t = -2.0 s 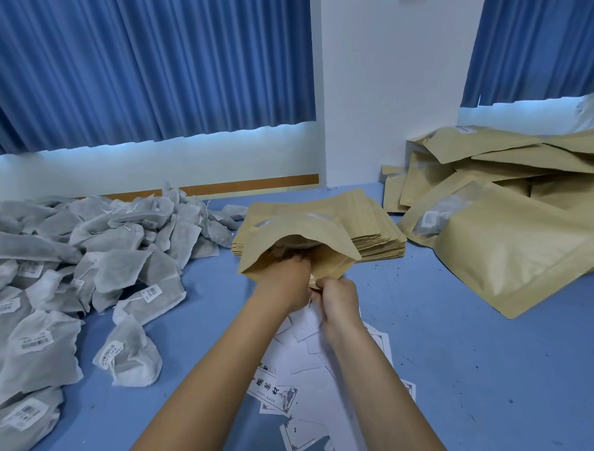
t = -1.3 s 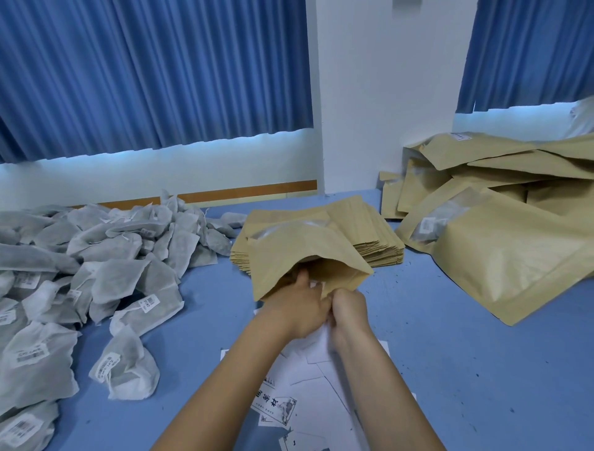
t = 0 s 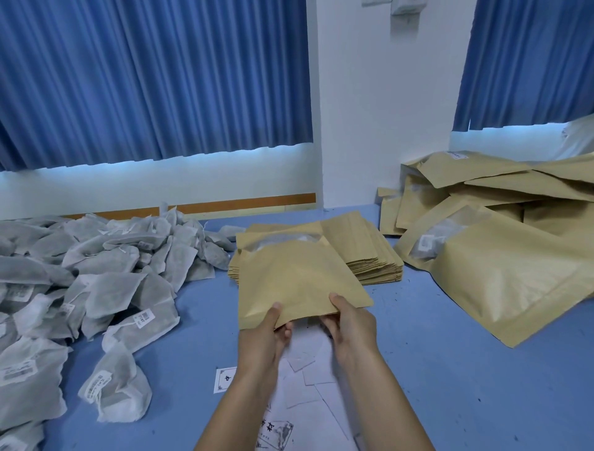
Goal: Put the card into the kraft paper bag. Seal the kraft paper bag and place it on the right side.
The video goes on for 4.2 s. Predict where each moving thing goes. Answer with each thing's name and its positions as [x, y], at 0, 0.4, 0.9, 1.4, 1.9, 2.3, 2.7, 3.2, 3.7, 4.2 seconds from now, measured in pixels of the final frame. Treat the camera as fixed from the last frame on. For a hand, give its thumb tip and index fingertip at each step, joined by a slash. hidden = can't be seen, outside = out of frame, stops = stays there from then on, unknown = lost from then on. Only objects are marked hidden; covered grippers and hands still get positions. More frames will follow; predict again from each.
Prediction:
kraft paper bag: [297, 276] [291, 279] [292, 278] [299, 280] [298, 277] [301, 274] [389, 228] [562, 195] [549, 201] [549, 201]
kraft paper bag: hidden hidden hidden hidden hidden hidden [298, 246] [298, 246] [298, 246] [315, 258]
left hand: [279, 303]/[277, 303] [268, 305]/[263, 302] [269, 305]/[268, 302] [285, 310]/[283, 309] [252, 309]/[266, 324] [259, 298]/[273, 293] [360, 255]/[373, 247] [559, 237]/[546, 237] [357, 280]/[341, 246] [274, 310]/[296, 298]
right hand: [328, 297]/[329, 294] [331, 298]/[334, 304] [295, 306]/[303, 299] [289, 313]/[294, 312] [304, 301]/[308, 297] [357, 296]/[345, 303] [505, 293]/[494, 304] outside [501, 258]/[494, 251] [329, 279]/[322, 273]

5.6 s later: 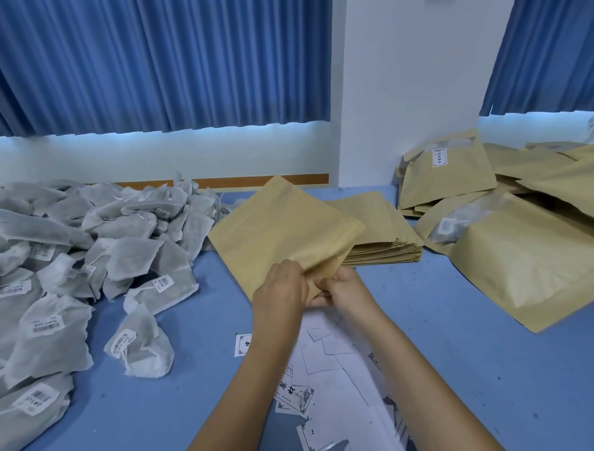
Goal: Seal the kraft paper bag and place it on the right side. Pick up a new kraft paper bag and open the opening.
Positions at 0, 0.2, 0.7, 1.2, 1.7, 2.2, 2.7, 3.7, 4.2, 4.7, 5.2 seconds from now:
kraft paper bag: [283, 237] [293, 234] [296, 214] [314, 197] [312, 207] [323, 210] [336, 243] [347, 235] [309, 234] [332, 239] [333, 239]
small white sachet: hidden hidden hidden hidden [235, 233] [242, 285] [258, 283] [363, 272] hidden hidden hidden
small white sachet: hidden hidden hidden hidden hidden [185, 287] [162, 311] [162, 311] [162, 311] [180, 311] [215, 254]
left hand: [292, 284]/[293, 283] [287, 275]/[293, 265] [260, 244]/[295, 218] [255, 193]/[254, 187] [245, 225]/[240, 225] [248, 268]/[239, 268] [262, 288]/[248, 271] [364, 291]/[363, 255] [321, 263]/[315, 254] [224, 296]/[183, 281] [237, 269]/[228, 248]
right hand: [320, 284]/[309, 284] [326, 280]/[320, 276] [351, 267]/[330, 244] [341, 225]/[335, 215] [332, 232]/[329, 223] [340, 242]/[343, 234] [353, 267]/[349, 260] [345, 269]/[347, 265] [328, 279]/[321, 267] [341, 274]/[337, 263] [342, 269]/[340, 260]

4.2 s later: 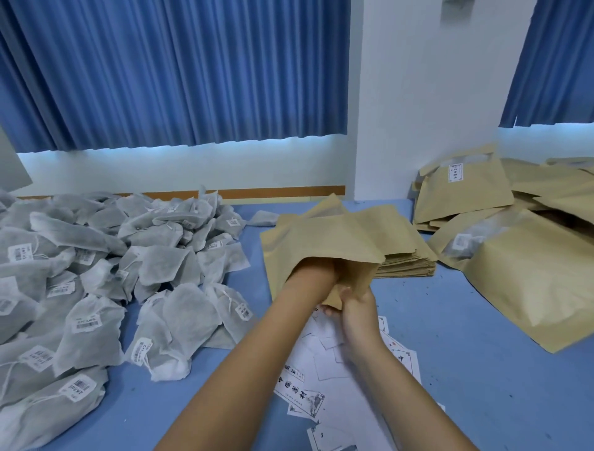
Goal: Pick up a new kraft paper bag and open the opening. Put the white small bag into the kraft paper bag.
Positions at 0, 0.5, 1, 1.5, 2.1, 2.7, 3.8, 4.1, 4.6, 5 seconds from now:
kraft paper bag: [323, 246] [345, 252] [346, 253] [358, 240] [350, 234] [366, 246] [355, 243] [365, 245] [356, 248] [344, 245]
small white sachet: [188, 316] [203, 315] [236, 263] [344, 275] hidden hidden hidden hidden hidden hidden
small white sachet: hidden hidden [219, 320] [219, 320] [219, 320] [219, 320] [219, 320] [219, 320] [269, 313] hidden
white printed card: hidden hidden hidden hidden hidden [342, 315] [357, 252] hidden hidden hidden
left hand: [334, 275]/[329, 265] [243, 303]/[205, 288] [255, 278]/[247, 258] [344, 273]/[355, 257] [358, 273]/[359, 277] [353, 293]/[357, 291] [344, 256]/[351, 244] [319, 249]/[337, 257] [292, 302]/[285, 299] [350, 247]/[352, 239]
right hand: [340, 290]/[334, 278] [353, 285]/[350, 275] [354, 281]/[352, 272] [356, 281]/[353, 266] [363, 287]/[370, 279] [373, 279]/[369, 276] [363, 274]/[357, 277] [362, 274]/[353, 275] [358, 277]/[350, 277] [349, 292]/[350, 288]

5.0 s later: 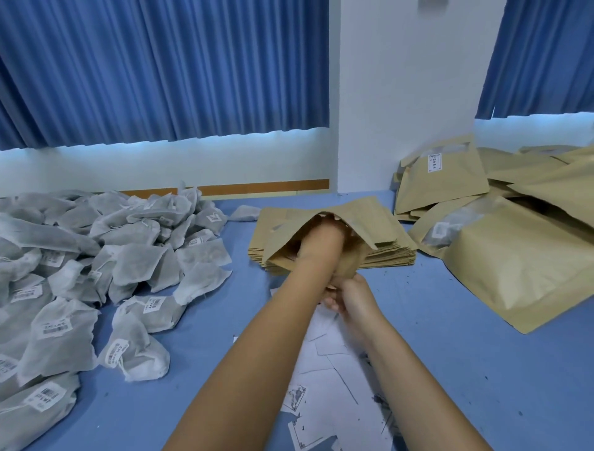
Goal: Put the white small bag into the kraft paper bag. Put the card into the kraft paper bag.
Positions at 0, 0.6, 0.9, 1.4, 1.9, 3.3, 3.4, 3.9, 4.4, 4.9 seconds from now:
kraft paper bag: [323, 237] [321, 248] [313, 253] [305, 250] [309, 257] [324, 259] [326, 259] [325, 262] stops
left hand: [330, 239]/[332, 231] [323, 260]/[332, 244] [325, 296]/[326, 277] [298, 274]/[309, 262] [295, 284]/[292, 288] [296, 291]/[296, 302] [301, 293]/[301, 304] [294, 291]/[297, 300] [298, 289]/[300, 300] [297, 289]/[296, 303]
right hand: [329, 284]/[329, 280] [328, 275]/[327, 276] [329, 257]/[311, 275] [333, 266]/[319, 267] [346, 277]/[348, 280] [328, 284]/[332, 285] [314, 287]/[317, 286] [322, 287]/[326, 284] [331, 285]/[336, 282] [342, 282]/[346, 279]

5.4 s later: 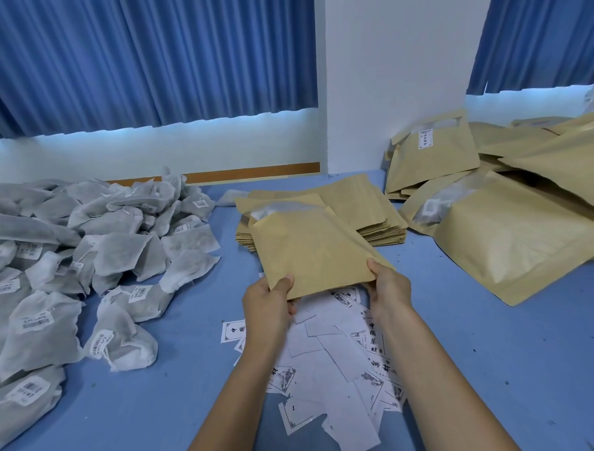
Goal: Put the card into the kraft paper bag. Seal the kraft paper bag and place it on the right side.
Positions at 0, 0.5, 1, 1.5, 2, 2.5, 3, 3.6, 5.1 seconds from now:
kraft paper bag: [311, 245] [364, 205] [443, 156] [437, 193] stops
kraft paper bag: hidden [274, 209] [274, 209] [311, 204] [283, 230] [276, 235] [271, 237] [278, 239] [273, 242]
left hand: [287, 278]/[289, 287] [320, 240]/[319, 217] [356, 242]/[347, 211] [310, 233]/[326, 210] [315, 276]/[311, 256] [303, 278]/[306, 265] [294, 274]/[292, 278] [291, 266]/[300, 268] [294, 275]/[309, 256]
right hand: [365, 262]/[365, 268] [439, 247]/[433, 235] [453, 196]/[444, 192] [388, 212]/[371, 219] [317, 259]/[308, 249] [308, 268]/[300, 257] [312, 270]/[300, 272] [306, 269]/[298, 273] [313, 262]/[309, 266]

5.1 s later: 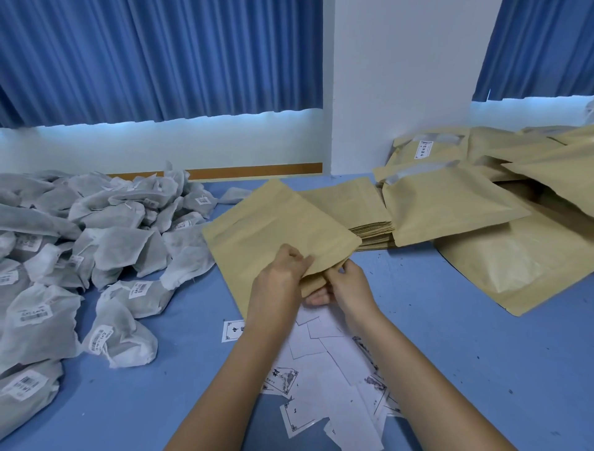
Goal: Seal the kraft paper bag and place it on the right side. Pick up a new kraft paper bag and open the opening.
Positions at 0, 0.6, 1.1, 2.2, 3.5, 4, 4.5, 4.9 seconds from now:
kraft paper bag: [278, 242] [287, 230] [272, 222] [285, 206] [321, 211] [311, 213] [301, 215] [281, 223]
bunch of small white sachets: [122, 335] [122, 335] [132, 305] [230, 260] [283, 297] [313, 260] [335, 233] [291, 233]
left hand: [298, 276]/[314, 258] [245, 253]/[245, 240] [150, 299]/[146, 275] [234, 265]/[233, 245] [289, 280]/[289, 258] unknown
right hand: [317, 263]/[312, 267] [330, 270]/[317, 253] [306, 262]/[300, 240] [310, 232]/[308, 228] [342, 239]/[337, 234] unknown

